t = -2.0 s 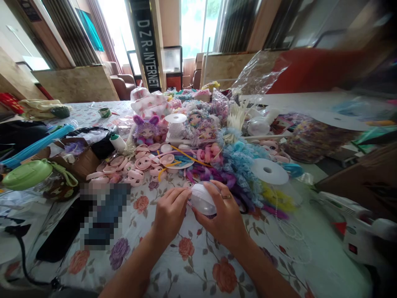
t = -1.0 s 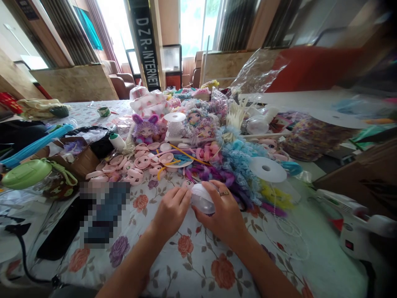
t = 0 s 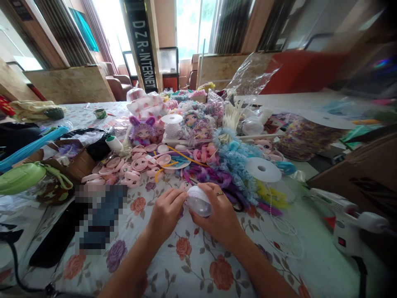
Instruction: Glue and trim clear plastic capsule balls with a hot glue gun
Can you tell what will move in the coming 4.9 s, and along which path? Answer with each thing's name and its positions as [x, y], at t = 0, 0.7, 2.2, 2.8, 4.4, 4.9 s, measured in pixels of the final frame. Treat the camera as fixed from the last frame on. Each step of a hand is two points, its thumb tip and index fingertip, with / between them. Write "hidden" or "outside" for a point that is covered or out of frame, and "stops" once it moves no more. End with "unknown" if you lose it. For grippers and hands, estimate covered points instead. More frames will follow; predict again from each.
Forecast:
clear plastic capsule ball with white band: [198, 201] [200, 201] [185, 192] [172, 184] hidden [177, 185]
black-handled scissors: [236, 202] [236, 202] [216, 204] [227, 209] hidden hidden
left hand: [183, 198]/[191, 195] [186, 196]/[190, 198] [174, 184]/[175, 169] [164, 179]/[162, 163] unknown
right hand: [194, 206]/[198, 186] [194, 206]/[198, 186] [220, 204]/[222, 199] [231, 210]/[236, 204] unknown

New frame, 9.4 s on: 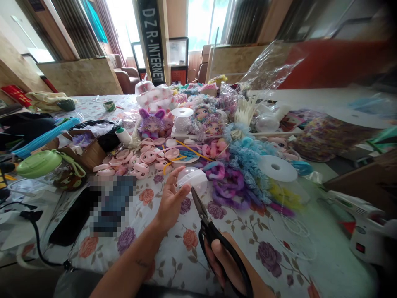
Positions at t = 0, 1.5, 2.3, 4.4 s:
black-handled scissors: [211, 234] [222, 236] hidden hidden
right hand: [212, 241]/[213, 263] [237, 225]/[236, 282] unknown

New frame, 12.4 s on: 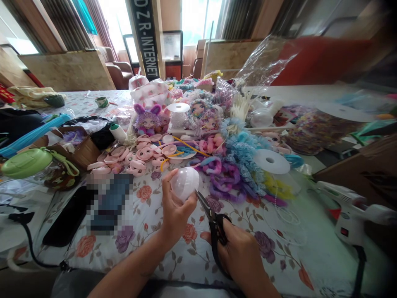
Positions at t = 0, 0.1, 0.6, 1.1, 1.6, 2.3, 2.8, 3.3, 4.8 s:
clear plastic capsule ball with white band: [185, 183] [186, 183] [185, 183] [184, 184] [183, 184] [184, 185] [185, 185] [183, 183] [181, 173]
black-handled scissors: [215, 224] [215, 224] [214, 225] [215, 228] [215, 228] [217, 225] [217, 226] [221, 222] [249, 223]
left hand: [194, 191]/[178, 172] [194, 192]/[178, 172] [193, 192]/[177, 172] [195, 193]/[176, 173] [194, 191]/[173, 173] [195, 193]/[174, 175] [196, 194]/[175, 175] [189, 187]/[173, 171] [176, 173]/[175, 159]
right hand: [210, 227]/[220, 237] [211, 226]/[221, 237] [211, 227]/[220, 238] [213, 228]/[219, 241] [211, 229]/[218, 241] [210, 228]/[220, 230] [212, 226]/[221, 234] [220, 223]/[227, 233] [200, 210]/[194, 211]

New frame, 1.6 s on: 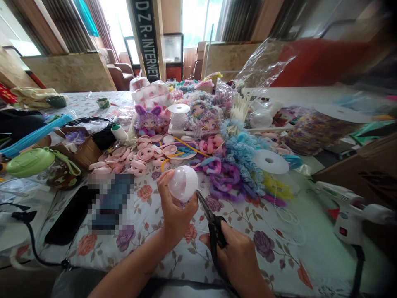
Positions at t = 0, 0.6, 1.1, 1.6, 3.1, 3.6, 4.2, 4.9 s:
clear plastic capsule ball with white band: [184, 183] [184, 184] [185, 185] [184, 182] [181, 173] [186, 175] [200, 200] [191, 200]
black-handled scissors: [215, 226] [216, 224] [217, 224] [221, 221] [248, 221] stops
left hand: [194, 190]/[174, 173] [195, 192]/[174, 175] [196, 193]/[176, 175] [190, 186]/[173, 171] [177, 172]/[176, 159] [181, 172]/[176, 164] [202, 189]/[205, 184] [112, 130]/[114, 132]
right hand: [211, 228]/[218, 240] [210, 227]/[220, 229] [212, 225]/[221, 233] [220, 222]/[227, 232] [200, 210]/[194, 211] [197, 194]/[196, 200] [202, 184]/[202, 188] [188, 211]/[187, 186]

